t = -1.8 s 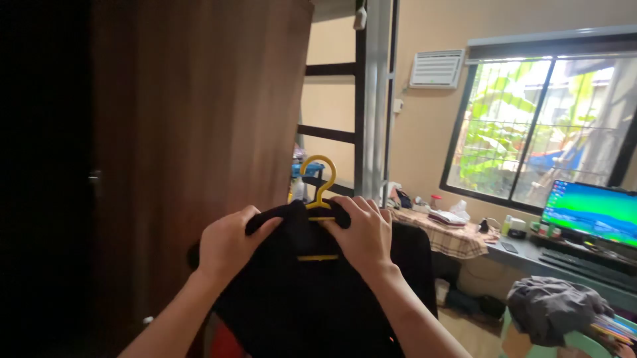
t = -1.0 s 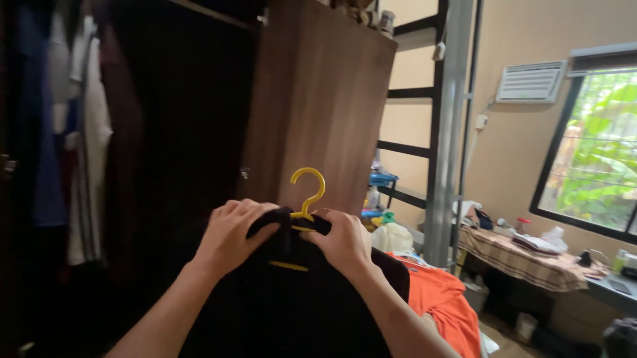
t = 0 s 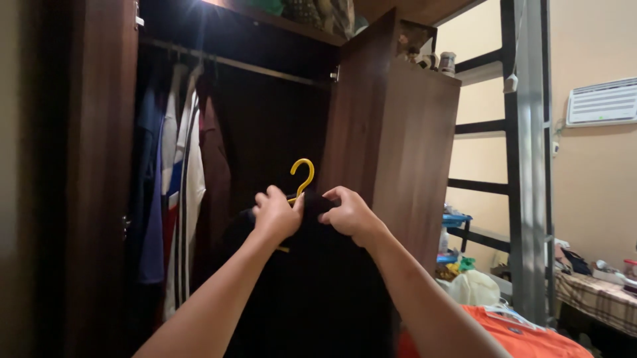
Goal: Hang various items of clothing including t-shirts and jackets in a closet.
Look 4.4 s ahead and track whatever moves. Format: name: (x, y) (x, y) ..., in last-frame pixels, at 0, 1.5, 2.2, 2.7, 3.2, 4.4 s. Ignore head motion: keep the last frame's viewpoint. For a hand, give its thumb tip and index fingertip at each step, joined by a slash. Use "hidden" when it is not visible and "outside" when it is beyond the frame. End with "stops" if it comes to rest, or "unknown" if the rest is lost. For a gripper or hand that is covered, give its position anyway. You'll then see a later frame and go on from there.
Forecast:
black top on yellow hanger: (304, 283) (268, 169) (241, 134) (238, 118) (228, 118) (243, 192)
left hand: (301, 196)/(274, 196) (271, 110)/(266, 115) (256, 81)/(248, 88) (247, 66)/(231, 65) (235, 56)/(224, 58) (228, 124)/(213, 112)
right hand: (321, 219)/(322, 201) (264, 117)/(278, 102) (250, 87)/(263, 73) (244, 69)/(253, 58) (230, 60)/(230, 64) (256, 109)/(242, 119)

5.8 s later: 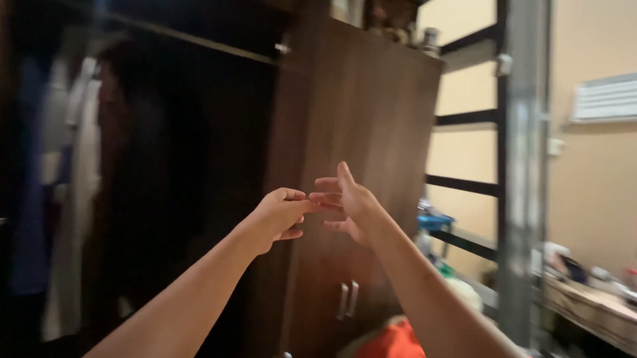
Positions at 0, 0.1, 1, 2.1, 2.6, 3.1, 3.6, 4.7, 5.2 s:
orange sweater on grey hanger: (390, 343) (390, 343) (390, 343) outside outside outside outside outside outside
left hand: (316, 207)/(306, 201) (340, 218)/(331, 212) outside/(499, 355) outside outside outside outside (516, 357)/(494, 357) outside
right hand: (344, 165)/(316, 183) (368, 178)/(341, 198) outside outside outside outside outside outside outside

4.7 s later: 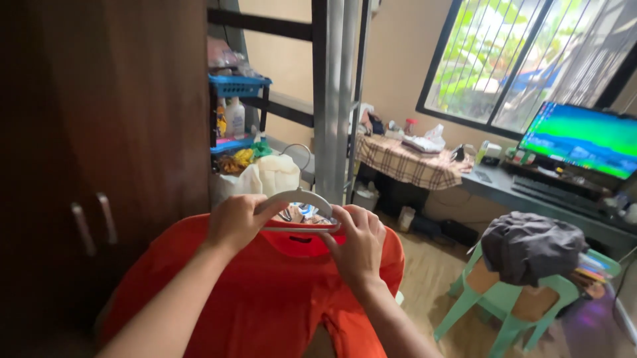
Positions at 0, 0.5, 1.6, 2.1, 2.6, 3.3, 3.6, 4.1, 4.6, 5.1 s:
orange sweater on grey hanger: (274, 298) (243, 352) hidden hidden hidden hidden hidden hidden hidden outside
left hand: (286, 204)/(272, 208) (234, 238)/(208, 243) unknown
right hand: (320, 233)/(332, 207) (342, 248)/(347, 214) outside unknown

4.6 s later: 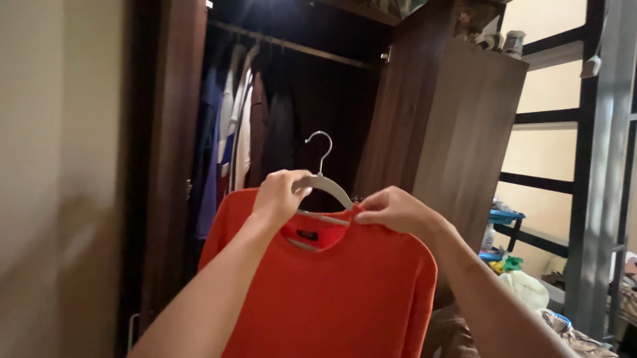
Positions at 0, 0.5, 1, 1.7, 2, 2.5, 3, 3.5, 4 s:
orange sweater on grey hanger: (318, 288) (343, 254) (331, 215) (323, 180) (320, 167) (315, 139) (305, 123) (305, 113) (317, 113)
left hand: (310, 186)/(313, 176) (357, 165)/(340, 180) (343, 131)/(329, 146) (332, 107)/(325, 116) (334, 89)/(332, 100) (338, 74)/(324, 87) (310, 67)/(312, 70) (308, 50)/(301, 46) (312, 57)/(311, 63)
right hand: (360, 217)/(356, 213) (357, 178)/(355, 179) (339, 146)/(331, 145) (336, 134)/(326, 123) (337, 113)/(322, 102) (324, 82)/(318, 83) (314, 71)/(309, 61) (321, 75)/(315, 77) (325, 74)/(315, 78)

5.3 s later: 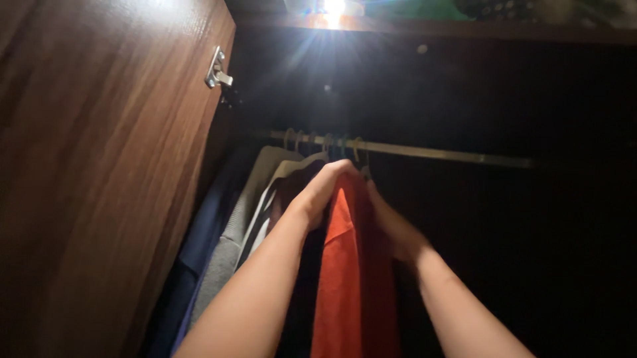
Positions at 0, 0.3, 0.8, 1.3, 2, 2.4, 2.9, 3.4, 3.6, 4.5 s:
orange sweater on grey hanger: (353, 273) (315, 274) (275, 277) (290, 310) outside outside outside outside hidden hidden
left hand: (355, 170)/(366, 183) (324, 179)/(335, 183) (282, 178)/(299, 178) (295, 211)/(296, 191) (339, 306)/(307, 255) outside/(351, 314) outside unknown
right hand: (373, 183)/(346, 195) (325, 183)/(306, 193) (277, 201)/(265, 204) (308, 200)/(300, 217) (363, 263)/(348, 263) (428, 325)/(393, 306) outside unknown

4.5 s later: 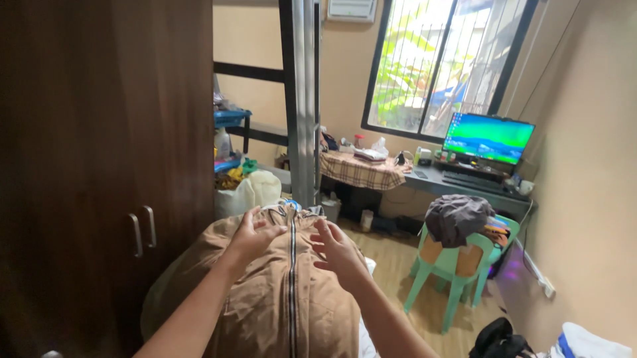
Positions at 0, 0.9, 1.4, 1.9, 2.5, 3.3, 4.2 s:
brown zip jacket on blue hanger: (279, 293) (279, 293) (306, 203) (290, 217) (278, 218) (283, 216) (338, 245)
left hand: (283, 228)/(258, 208) (289, 244)/(276, 234) (276, 244)/(268, 225) (277, 246)/(262, 225) (275, 246)/(253, 232) (276, 242)/(257, 232) (295, 237)/(270, 224)
right hand: (322, 222)/(315, 226) (325, 235)/(321, 236) (311, 225)/(309, 224) (281, 237)/(283, 226) (277, 238)/(286, 224) (276, 242)/(289, 219) (294, 224)/(302, 222)

